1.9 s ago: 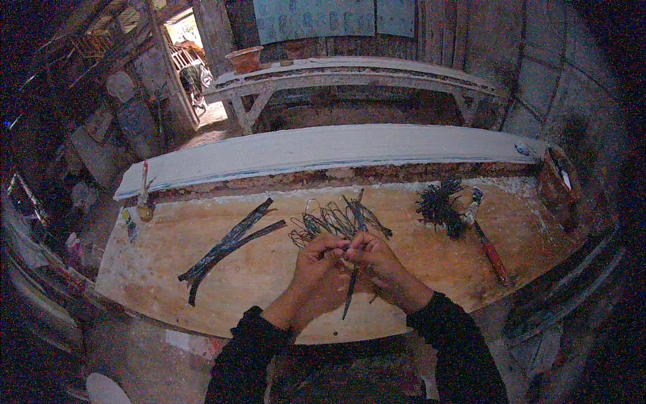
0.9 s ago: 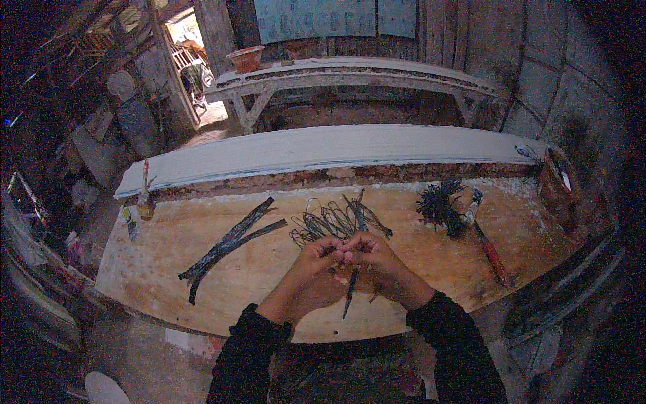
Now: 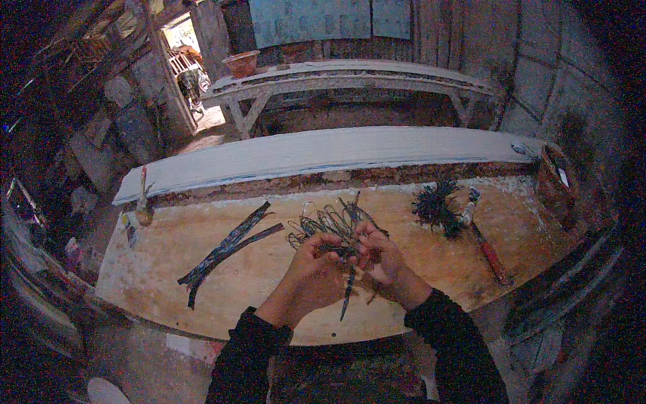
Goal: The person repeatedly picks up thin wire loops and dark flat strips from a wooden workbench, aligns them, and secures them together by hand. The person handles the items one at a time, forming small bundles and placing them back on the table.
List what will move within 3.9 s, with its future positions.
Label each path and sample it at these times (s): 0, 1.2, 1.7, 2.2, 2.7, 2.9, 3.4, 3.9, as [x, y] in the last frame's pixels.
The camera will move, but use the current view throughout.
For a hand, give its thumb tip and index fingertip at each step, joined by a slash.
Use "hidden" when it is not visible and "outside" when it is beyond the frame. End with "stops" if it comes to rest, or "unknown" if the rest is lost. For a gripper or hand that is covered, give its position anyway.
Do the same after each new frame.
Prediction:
dark flat strip: [352, 267] [348, 263] [344, 267] [346, 265] [353, 259] [348, 261] [336, 271] [343, 266]
left hand: [339, 251]/[339, 245] [324, 244]/[323, 239] [312, 233]/[308, 230] [319, 236]/[317, 233] [352, 272]/[347, 270] [343, 262]/[334, 260] [312, 230]/[308, 232] [321, 240]/[318, 240]
right hand: [363, 238]/[361, 234] [345, 243]/[350, 221] [343, 262]/[337, 247] [350, 256]/[348, 249] [370, 230]/[361, 222] [368, 229]/[363, 225] [341, 267]/[341, 264] [343, 264]/[349, 257]

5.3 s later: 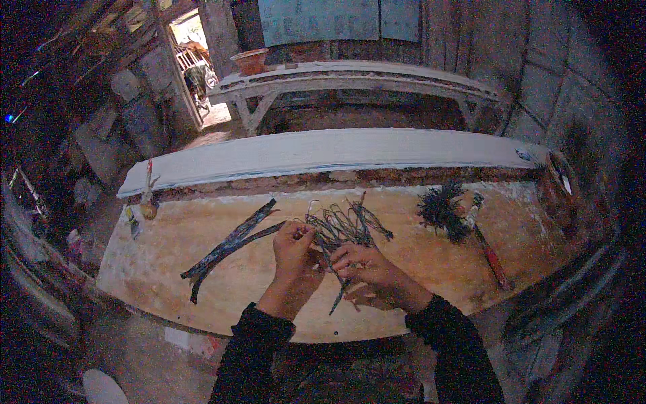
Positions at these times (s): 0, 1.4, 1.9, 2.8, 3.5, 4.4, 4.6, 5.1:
dark flat strip: [338, 275] [361, 259] [352, 276] [366, 258] [350, 264] [360, 259] stops
left hand: [314, 231]/[312, 231] [327, 237]/[319, 236] [320, 237]/[315, 239] [364, 276]/[364, 275] [318, 231]/[308, 230] [344, 257]/[342, 254] [360, 268]/[359, 267] [330, 237]/[324, 237]
right hand: [339, 274]/[337, 275] [362, 236]/[365, 237] [339, 284]/[335, 274] [364, 225]/[366, 223] [345, 267]/[343, 262] [363, 232]/[370, 232] [367, 225]/[371, 224] [364, 232]/[368, 231]

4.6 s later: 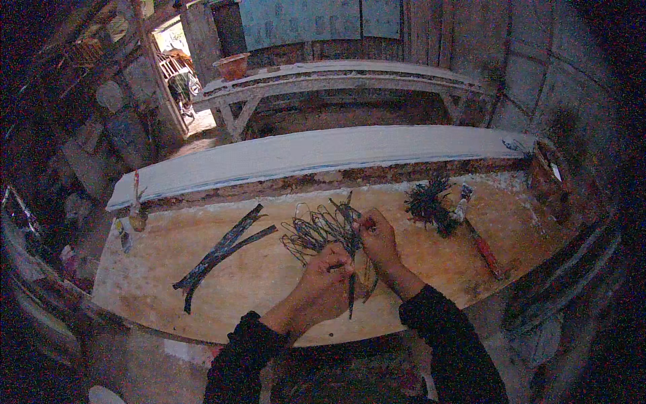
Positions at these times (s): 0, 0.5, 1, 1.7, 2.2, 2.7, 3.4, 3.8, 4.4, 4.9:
dark flat strip: [353, 259] [351, 256] [330, 275] [351, 257] [353, 261] [345, 260] [329, 258] [350, 259] [354, 261] [359, 258]
left hand: [351, 269]/[349, 267] [319, 239]/[313, 239] [306, 233]/[297, 232] [340, 261]/[337, 259] [350, 270]/[342, 265] [295, 228]/[297, 231] [296, 228]/[293, 228] [296, 228]/[292, 218] [304, 230]/[302, 223] [319, 244]/[314, 230]
right hand: [355, 225]/[359, 223] [352, 231]/[356, 230] [329, 277]/[325, 277] [357, 227]/[362, 227] [350, 229]/[352, 227] [336, 249]/[345, 249] [333, 277]/[334, 265] [341, 240]/[349, 236] [351, 246]/[353, 226] [356, 234]/[353, 218]

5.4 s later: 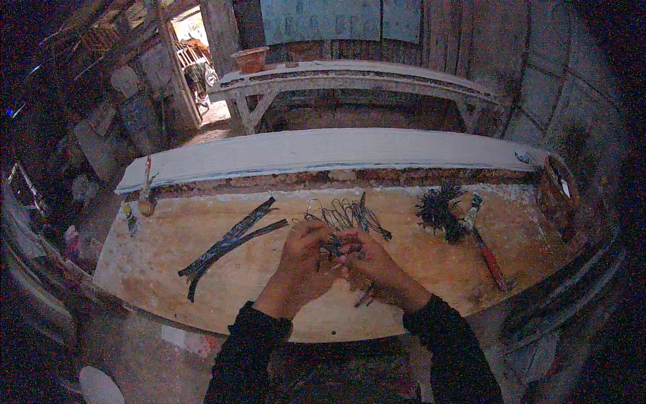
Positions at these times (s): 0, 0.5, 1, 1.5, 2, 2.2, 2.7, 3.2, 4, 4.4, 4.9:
dark flat strip: [336, 247] [325, 234] [347, 218] [345, 218] [316, 205] [330, 205] [337, 213] [331, 213] [317, 217] [315, 220] [305, 227]
left hand: [332, 260]/[328, 236] [288, 230]/[289, 218] [308, 231]/[306, 230] [301, 236]/[301, 234] [312, 234]/[311, 234] [329, 241]/[326, 241] [334, 248]/[335, 246] [335, 253]/[338, 247] [330, 243]/[332, 243] [332, 246]/[335, 246] [339, 247]/[339, 245]
right hand: [337, 260]/[334, 242] [364, 245]/[371, 249] [412, 206]/[401, 210] [405, 205]/[397, 206] [385, 214]/[384, 212] [350, 238]/[353, 237] [339, 244]/[344, 245] [338, 247]/[344, 246] [338, 260]/[336, 248] [339, 257]/[342, 252] [346, 243]/[347, 241]

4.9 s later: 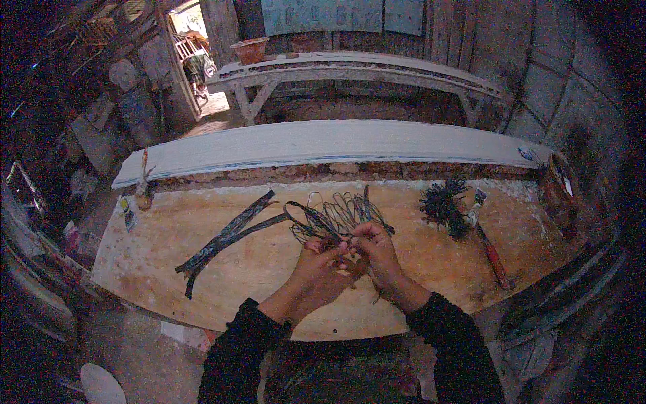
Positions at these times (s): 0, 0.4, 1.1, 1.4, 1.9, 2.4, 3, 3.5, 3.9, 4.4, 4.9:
dark flat strip: [311, 221] [315, 214] [336, 214] [333, 212] [357, 220] [365, 221] [348, 236] [348, 245] stops
left hand: [345, 242]/[345, 240] [338, 240]/[336, 238] [341, 246]/[335, 242] [342, 244]/[336, 240] [343, 244]/[337, 232] [341, 243]/[336, 227] [344, 252]/[337, 237] [341, 246]/[325, 225] [343, 250]/[331, 223] [344, 243]/[330, 222] [339, 249]/[339, 243]
right hand: [352, 239]/[353, 236] [346, 244]/[343, 240] [350, 241]/[346, 246] [350, 238]/[350, 240] [344, 263]/[346, 250] [347, 260]/[340, 246] [347, 243]/[352, 240] [348, 245]/[347, 241] [348, 247]/[348, 242] stops

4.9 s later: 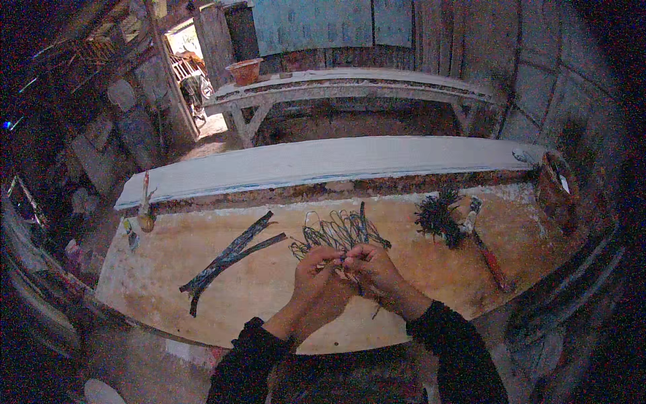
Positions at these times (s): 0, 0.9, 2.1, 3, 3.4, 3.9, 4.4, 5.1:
dark flat strip: [342, 262] [340, 260] [343, 257] [341, 254] [353, 262] [353, 244] [319, 263] [363, 259]
left hand: [337, 264]/[336, 258] [334, 256]/[333, 255] [336, 259]/[338, 250] [318, 248]/[316, 248] [345, 276]/[341, 273] [334, 255]/[329, 256] [312, 239]/[306, 240] [356, 283]/[350, 280]
right hand: [343, 263]/[346, 261] [343, 261]/[346, 253] [348, 248]/[350, 233] [357, 255]/[357, 249] [364, 239]/[362, 231] [368, 235]/[369, 233] [335, 287]/[333, 283] [365, 235]/[364, 231]

